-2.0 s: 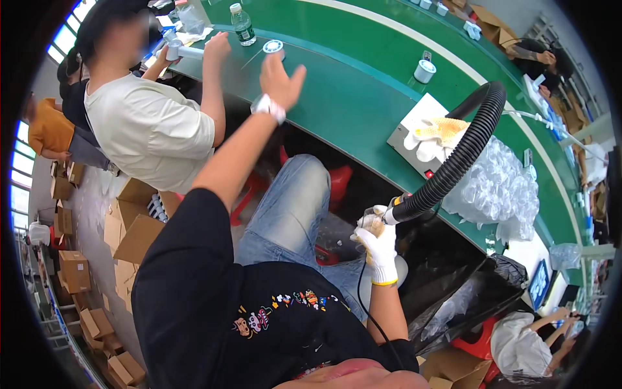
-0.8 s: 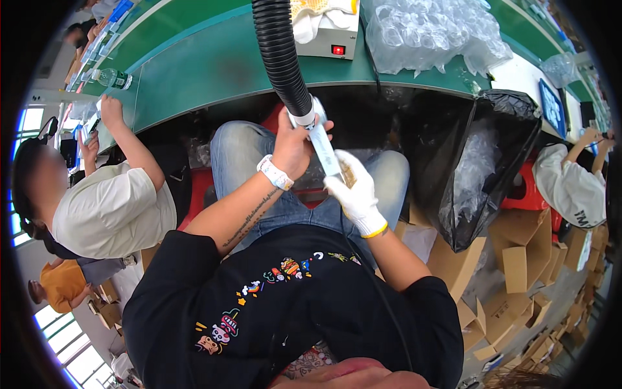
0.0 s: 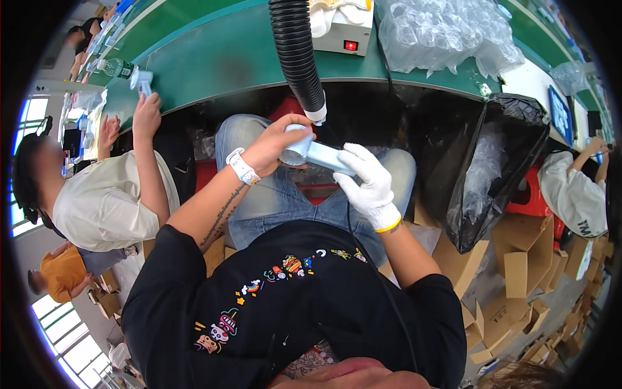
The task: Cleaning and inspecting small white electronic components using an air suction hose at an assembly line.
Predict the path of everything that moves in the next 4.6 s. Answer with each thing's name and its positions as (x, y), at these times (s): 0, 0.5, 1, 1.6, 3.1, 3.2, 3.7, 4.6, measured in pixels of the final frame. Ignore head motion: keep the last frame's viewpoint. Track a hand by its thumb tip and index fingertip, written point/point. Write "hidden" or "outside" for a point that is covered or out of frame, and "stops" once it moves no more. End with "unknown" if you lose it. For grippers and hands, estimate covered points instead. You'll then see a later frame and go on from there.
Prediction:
light blue handheld fan: (316, 153) (318, 192) (309, 160) (302, 142) (304, 136) (305, 137) (302, 161) (296, 165)
clear plastic cover: (347, 184) (343, 193) (338, 159) (331, 140) (357, 145) (359, 145) (358, 155) (355, 178)
left hand: (307, 129)/(310, 124) (316, 199)/(321, 180) (297, 156)/(296, 138) (288, 138)/(285, 124) (295, 131)/(292, 118) (296, 134)/(293, 121) (298, 153)/(301, 139) (283, 158)/(284, 138)
right hand: (340, 175)/(354, 140) (344, 224)/(326, 191) (350, 185)/(336, 154) (333, 169)/(339, 135) (361, 158)/(365, 132) (359, 159)/(363, 134) (350, 186)/(337, 163) (350, 203)/(348, 146)

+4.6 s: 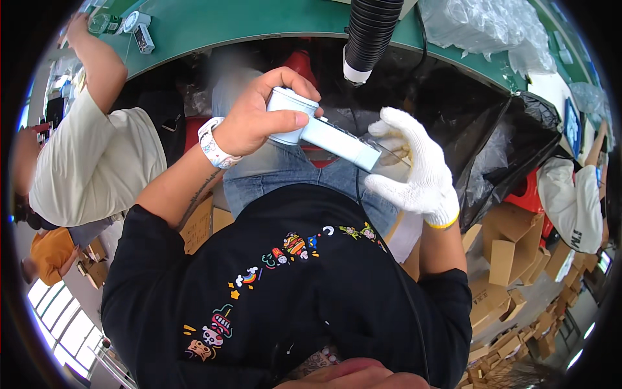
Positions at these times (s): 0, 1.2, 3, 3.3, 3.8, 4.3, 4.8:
light blue handheld fan: (319, 131) (297, 76) (294, 66) (314, 85) (345, 139) (333, 134) (327, 150)
clear plastic cover: (383, 153) (363, 122) (366, 110) (371, 129) (368, 140) (367, 137) (354, 149)
left hand: (302, 120)/(303, 97) (286, 75)/(288, 62) (282, 66)/(281, 52) (298, 85)/(299, 69) (333, 121)/(333, 102) (322, 126)/(325, 103) (337, 126)/(341, 111)
right hand: (373, 179)/(381, 116) (377, 151)/(369, 105) (382, 130)/(361, 80) (370, 151)/(375, 100) (380, 138)/(390, 87) (434, 113)/(386, 97) (350, 168)/(353, 128)

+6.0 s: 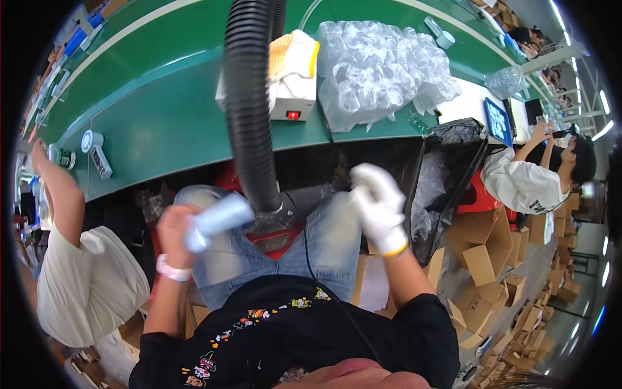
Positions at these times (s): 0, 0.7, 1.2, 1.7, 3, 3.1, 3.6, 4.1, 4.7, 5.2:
light blue handheld fan: (218, 221) (176, 39) (181, 40) stops
light blue handheld fan: (96, 153) (96, 153) (96, 153) (96, 153) (96, 153) (96, 153) (115, 123) (276, 179) (270, 187) (270, 200)
clear plastic cover: hidden (433, 107) (381, 168) (281, 206) (278, 189) (286, 188) (289, 203) (299, 222) (297, 214) (298, 220)
left hand: (181, 216)/(187, 211) (173, 60)/(163, 48) (262, 219)/(269, 210) (268, 195)/(281, 183) (265, 209)/(269, 211) (224, 187)/(223, 185) (130, 127)/(116, 123) (281, 180)/(277, 166) (260, 186)/(260, 163) (255, 199)/(251, 176)
right hand: (355, 193)/(361, 175) (434, 108)/(440, 110) (397, 168)/(404, 160) (284, 216)/(285, 192) (268, 209)/(276, 180) (276, 207)/(280, 184) (287, 219)/(283, 192) (289, 236)/(295, 206) (284, 223)/(291, 196) (309, 199)/(291, 195)

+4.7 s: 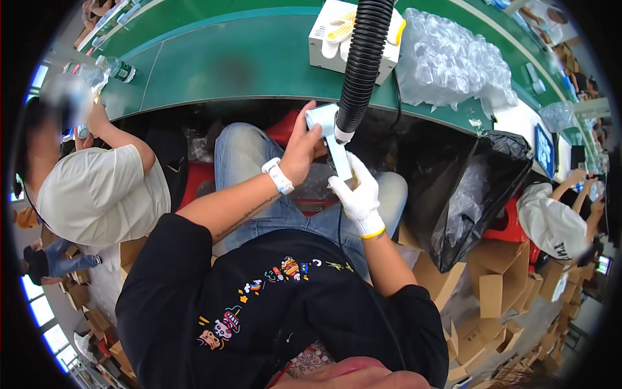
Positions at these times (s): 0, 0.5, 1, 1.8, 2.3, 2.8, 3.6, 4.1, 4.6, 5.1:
light blue handheld fan: (330, 138) (327, 151) (321, 182) (329, 214) (324, 230) (333, 193) outside outside outside outside
clear plastic cover: (348, 173) (348, 178) (349, 183) (340, 214) (333, 224) (344, 201) outside outside outside outside
left hand: (323, 132)/(326, 115) (313, 146)/(313, 125) (316, 164)/(319, 152) (323, 226)/(337, 211) (316, 242)/(330, 225) (321, 211)/(328, 187) outside (243, 4)/(219, 0) (248, 24)/(232, 17) (249, 25)/(233, 16)
right hand: (334, 178)/(347, 155) (364, 160)/(346, 154) (339, 200)/(348, 171) (336, 221)/(334, 205) (325, 232)/(323, 217) (331, 211)/(334, 192) (375, 176)/(382, 168) (376, 174)/(382, 168) (376, 179)/(381, 172) (376, 179)/(380, 173)

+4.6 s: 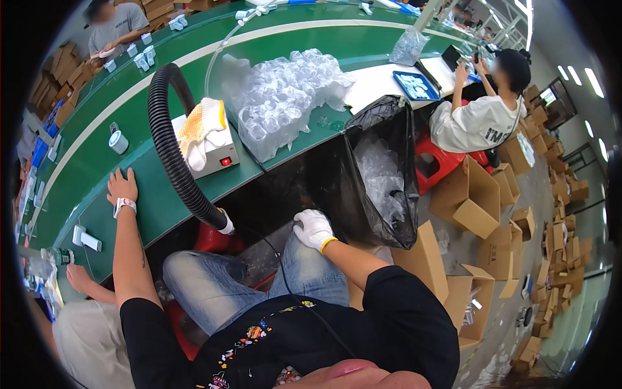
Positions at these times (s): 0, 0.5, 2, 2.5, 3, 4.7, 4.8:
clear plastic cover: hidden hidden (339, 94) (358, 75) (275, 231) (252, 242) (243, 237)
left hand: (129, 170)/(115, 169) (131, 171)/(115, 168) (153, 211)/(140, 201) (153, 208)/(142, 199) (241, 239)/(248, 232) (232, 240)/(228, 232) (229, 249)/(233, 242)
right hand: (298, 227)/(298, 219) (297, 227)/(298, 220) (345, 88)/(349, 85) (370, 73)/(371, 71) (283, 225)/(282, 214) (251, 256)/(249, 239) (242, 245)/(243, 225)

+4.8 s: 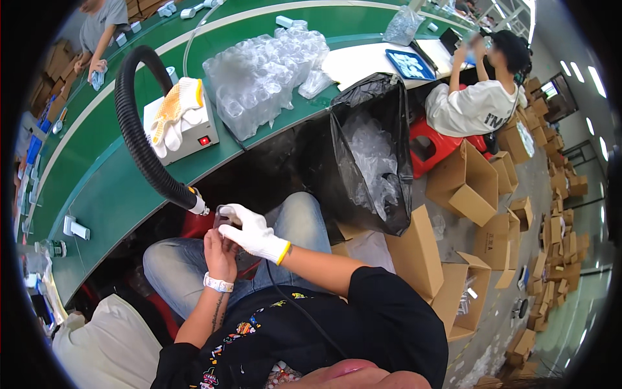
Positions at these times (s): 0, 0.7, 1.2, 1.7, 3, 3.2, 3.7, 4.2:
light blue handheld fan: (75, 229) (75, 229) (75, 229) (75, 229) (72, 220) (92, 214) (209, 204) (225, 216)
clear plastic cover: (226, 219) (256, 204) (287, 198) (282, 199) (244, 202) (224, 199) (267, 231) (249, 226)
left hand: (212, 231)/(217, 223) (140, 204)/(146, 197) (143, 162)/(131, 152) (145, 160)/(133, 150) (82, 212)/(70, 229) (97, 198)/(82, 204) (200, 189)/(202, 179) (218, 201)/(198, 196)
right hand: (224, 226)/(226, 206) (254, 220)/(256, 199) (281, 209)/(288, 195) (280, 210)/(286, 192) (244, 217)/(236, 190) (225, 214)/(217, 184) (266, 239)/(264, 212) (238, 237)/(240, 206)

